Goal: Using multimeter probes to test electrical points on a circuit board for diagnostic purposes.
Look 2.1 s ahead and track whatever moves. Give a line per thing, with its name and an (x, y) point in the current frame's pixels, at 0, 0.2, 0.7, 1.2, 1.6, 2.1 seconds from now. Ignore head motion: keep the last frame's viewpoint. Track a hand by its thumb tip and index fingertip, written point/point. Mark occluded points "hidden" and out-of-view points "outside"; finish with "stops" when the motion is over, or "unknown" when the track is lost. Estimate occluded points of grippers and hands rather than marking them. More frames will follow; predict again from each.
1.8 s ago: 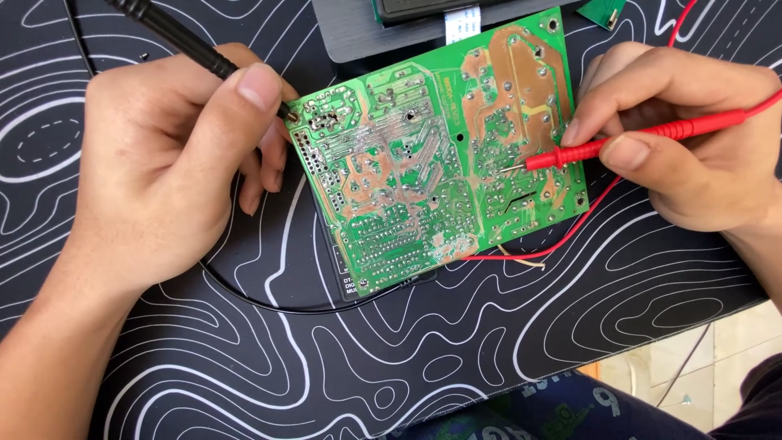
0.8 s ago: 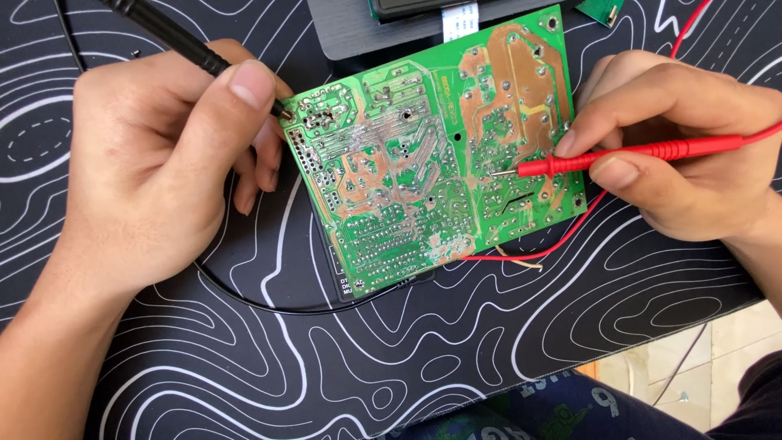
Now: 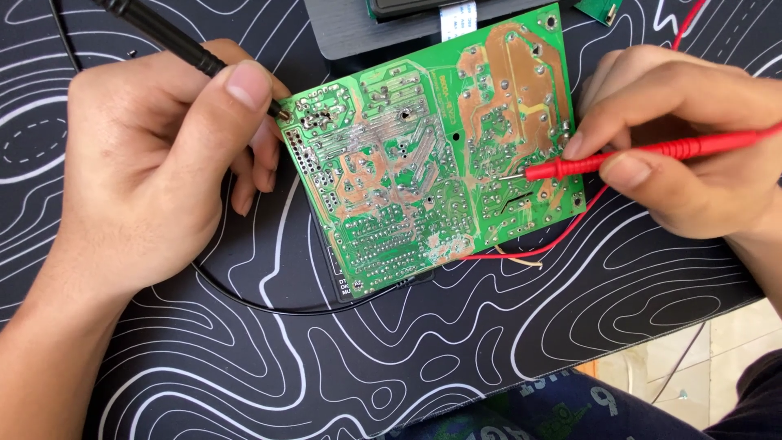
red multimeter probe: (633, 156) (633, 174) (632, 184) (622, 207) (597, 229) (582, 226)
right hand: (613, 160)/(576, 138) (603, 174)/(575, 155) (603, 183)/(583, 156) (593, 211)/(575, 182) (574, 238)/(550, 207) (576, 233)/(566, 213)

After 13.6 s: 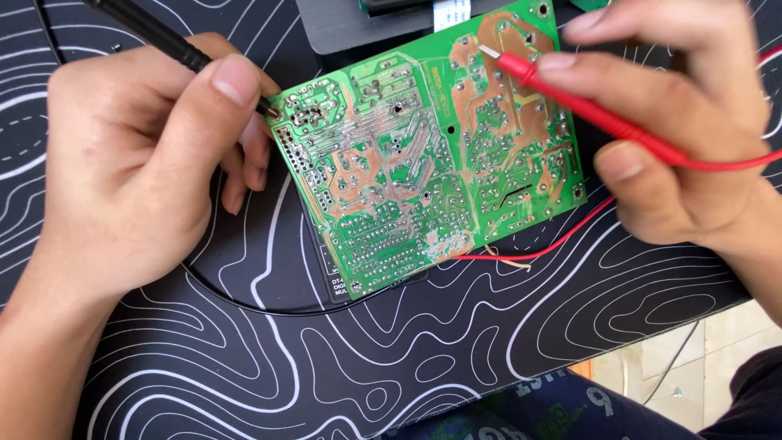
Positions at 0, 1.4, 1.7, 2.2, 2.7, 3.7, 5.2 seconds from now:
black multimeter probe: (169, 42) (154, 33) (156, 35) (156, 37) (156, 34) (167, 40) (129, 18)
red multimeter probe: (584, 108) (566, 122) (570, 146) (570, 167) (541, 192) (540, 184) (589, 111)
right hand: (634, 151)/(563, 60) (609, 162)/(534, 79) (611, 189)/(537, 105) (605, 206)/(529, 125) (579, 235)/(503, 159) (576, 224)/(504, 148) (533, 121)/(483, 119)

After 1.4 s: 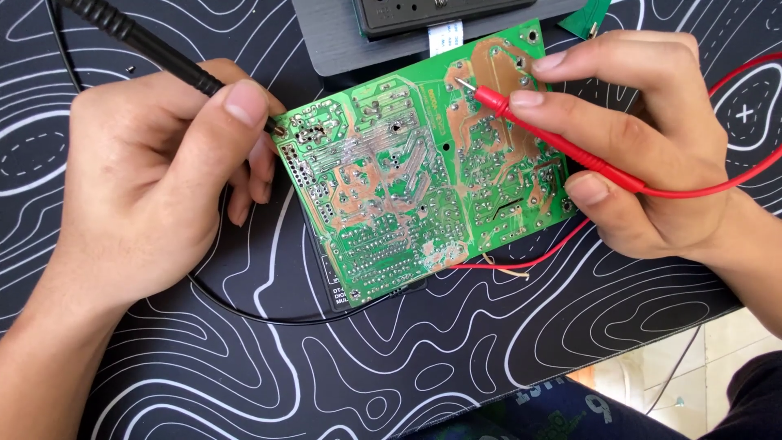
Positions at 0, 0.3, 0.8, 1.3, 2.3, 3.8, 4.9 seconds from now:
black multimeter probe: (174, 61) (175, 63) (175, 65) (175, 62) (185, 67) (150, 48) (143, 61)
red multimeter probe: (556, 141) (560, 163) (560, 182) (533, 207) (532, 198) (576, 132) (580, 148)
left hand: (254, 83)/(268, 181) (255, 82)/(270, 178) (254, 82)/(269, 180) (253, 82)/(264, 178) (254, 83)/(262, 180) (258, 88)/(257, 191) (253, 92)/(256, 193)
right hand: (596, 179)/(526, 100) (599, 204)/(529, 125) (594, 220)/(522, 143) (570, 248)/(498, 175) (567, 237)/(498, 165) (524, 141)/(479, 137) (524, 163)/(488, 153)

